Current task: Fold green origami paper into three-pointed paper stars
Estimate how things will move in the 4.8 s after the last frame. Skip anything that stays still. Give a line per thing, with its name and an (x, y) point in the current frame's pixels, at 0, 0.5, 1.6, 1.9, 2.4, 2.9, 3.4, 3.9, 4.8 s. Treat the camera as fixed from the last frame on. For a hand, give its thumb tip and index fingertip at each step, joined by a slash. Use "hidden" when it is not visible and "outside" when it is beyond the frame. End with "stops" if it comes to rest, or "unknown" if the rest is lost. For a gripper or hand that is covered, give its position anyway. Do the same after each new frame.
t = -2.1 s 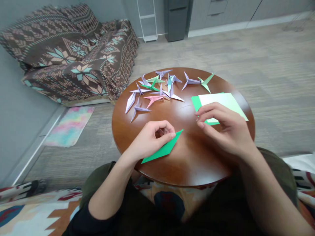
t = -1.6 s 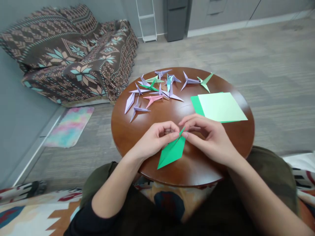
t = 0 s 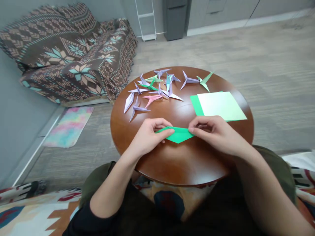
green folded origami paper: (177, 134) (179, 139) (178, 143) (177, 144) (182, 117) (178, 122) (179, 122) (177, 123) (176, 124)
left hand: (178, 133)/(174, 132) (181, 136)/(178, 136) (174, 140)/(176, 141) (170, 141)/(172, 141) (180, 133)/(178, 110) (177, 127)/(174, 124) (179, 132)/(177, 126) (179, 128)/(175, 129) (181, 127)/(171, 130)
right hand: (187, 130)/(189, 135) (180, 135)/(181, 139) (186, 140)/(183, 142) (188, 137)/(186, 140) (191, 115)/(192, 119) (178, 131)/(182, 126) (178, 132)/(183, 129) (178, 132)/(181, 128) (177, 131)/(187, 133)

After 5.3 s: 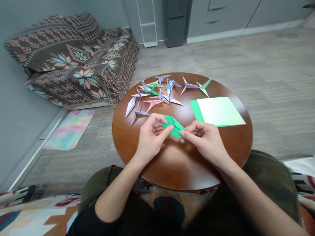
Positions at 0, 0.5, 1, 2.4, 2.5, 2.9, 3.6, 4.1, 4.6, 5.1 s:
green folded origami paper: (175, 127) (172, 128) (180, 142) (176, 129) (175, 129) (176, 121) (175, 126) (175, 128) (175, 128) (175, 125)
left hand: (176, 128)/(167, 124) (175, 128)/(174, 126) (186, 142)/(184, 141) (173, 134)/(172, 127) (173, 135)/(172, 127) (175, 127)/(157, 107) (178, 130)/(174, 133) (181, 132)/(174, 133) (182, 132)/(174, 135) (180, 129)/(170, 130)
right hand: (177, 133)/(187, 137) (180, 131)/(188, 131) (184, 133)/(187, 120) (186, 129)/(198, 124) (185, 132)/(195, 119) (182, 133)/(186, 131) (177, 140)/(184, 134) (181, 136)/(185, 138) (181, 135)/(185, 138) (181, 132)/(185, 136)

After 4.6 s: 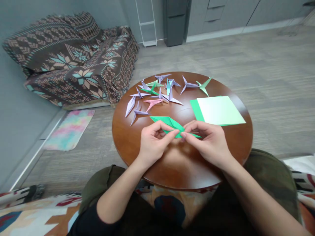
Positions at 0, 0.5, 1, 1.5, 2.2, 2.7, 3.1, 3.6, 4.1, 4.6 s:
green folded origami paper: (175, 127) (175, 125) (173, 124) (170, 122) (170, 126) (172, 125) (172, 123) (173, 123) (175, 137) (171, 138)
left hand: (182, 132)/(174, 134) (181, 128)/(170, 130) (177, 126)/(166, 130) (171, 125)/(169, 114) (177, 130)/(177, 127) (176, 127)/(175, 126) (174, 128)/(166, 125) (174, 124)/(162, 119) (185, 143)/(185, 139) (184, 139)/(184, 138)
right hand: (181, 134)/(185, 138) (181, 131)/(185, 135) (182, 128)/(186, 134) (184, 129)/(185, 130) (182, 125)/(186, 129) (189, 121)/(187, 130) (188, 122)/(189, 126) (190, 122)/(191, 125) (183, 133)/(185, 134) (183, 130)/(185, 134)

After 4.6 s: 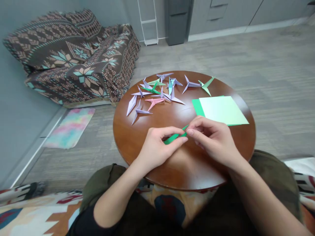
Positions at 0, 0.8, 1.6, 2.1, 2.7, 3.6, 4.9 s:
green folded origami paper: (174, 138) (174, 137) (172, 133) (179, 132) (181, 143) (183, 150) (183, 149)
left hand: (187, 139)/(186, 138) (186, 139)/(187, 138) (183, 134)/(182, 134) (189, 139)/(182, 134) (179, 127)/(175, 125) (179, 130)/(176, 130) (186, 135)/(178, 136)
right hand: (186, 130)/(188, 134) (183, 136)/(186, 136) (182, 133)/(186, 134) (183, 132)/(184, 135) (176, 139)/(180, 145) (177, 141)/(181, 146) (178, 137)/(180, 146)

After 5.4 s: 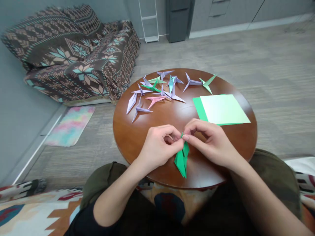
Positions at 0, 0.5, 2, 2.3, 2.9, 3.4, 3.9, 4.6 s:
green folded origami paper: (182, 156) (184, 159) (181, 144) (182, 144) (180, 139) (187, 138) (186, 136) (183, 136)
left hand: (184, 143)/(182, 145) (198, 148)/(187, 148) (194, 143)/(187, 142) (194, 143)/(182, 138) (189, 136)/(182, 128) (184, 129)/(178, 133) (180, 126)/(174, 131) (186, 132)/(179, 133)
right hand: (180, 139)/(186, 140) (184, 135)/(189, 138) (183, 132)/(192, 139) (186, 131)/(191, 138) (196, 117)/(197, 123) (183, 134)/(185, 139) (184, 136)/(186, 139) (181, 135)/(189, 139)

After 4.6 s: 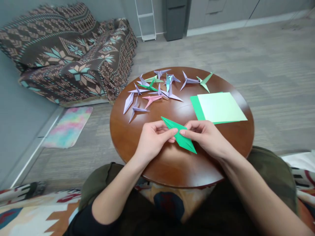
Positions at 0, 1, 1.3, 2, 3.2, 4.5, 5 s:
green folded origami paper: (180, 135) (175, 129) (180, 133) (188, 131) (185, 137) (183, 140) (178, 132)
left hand: (183, 131)/(176, 132) (173, 123)/(167, 125) (180, 135)/(176, 135) (171, 132)/(170, 124) (168, 139)/(168, 137) (173, 137)/(167, 138) (161, 117)/(157, 124)
right hand: (177, 135)/(186, 138) (189, 123)/(187, 126) (180, 135)/(182, 139) (186, 131)/(193, 135) (182, 139)/(192, 145) (184, 139)/(184, 143) (191, 123)/(189, 124)

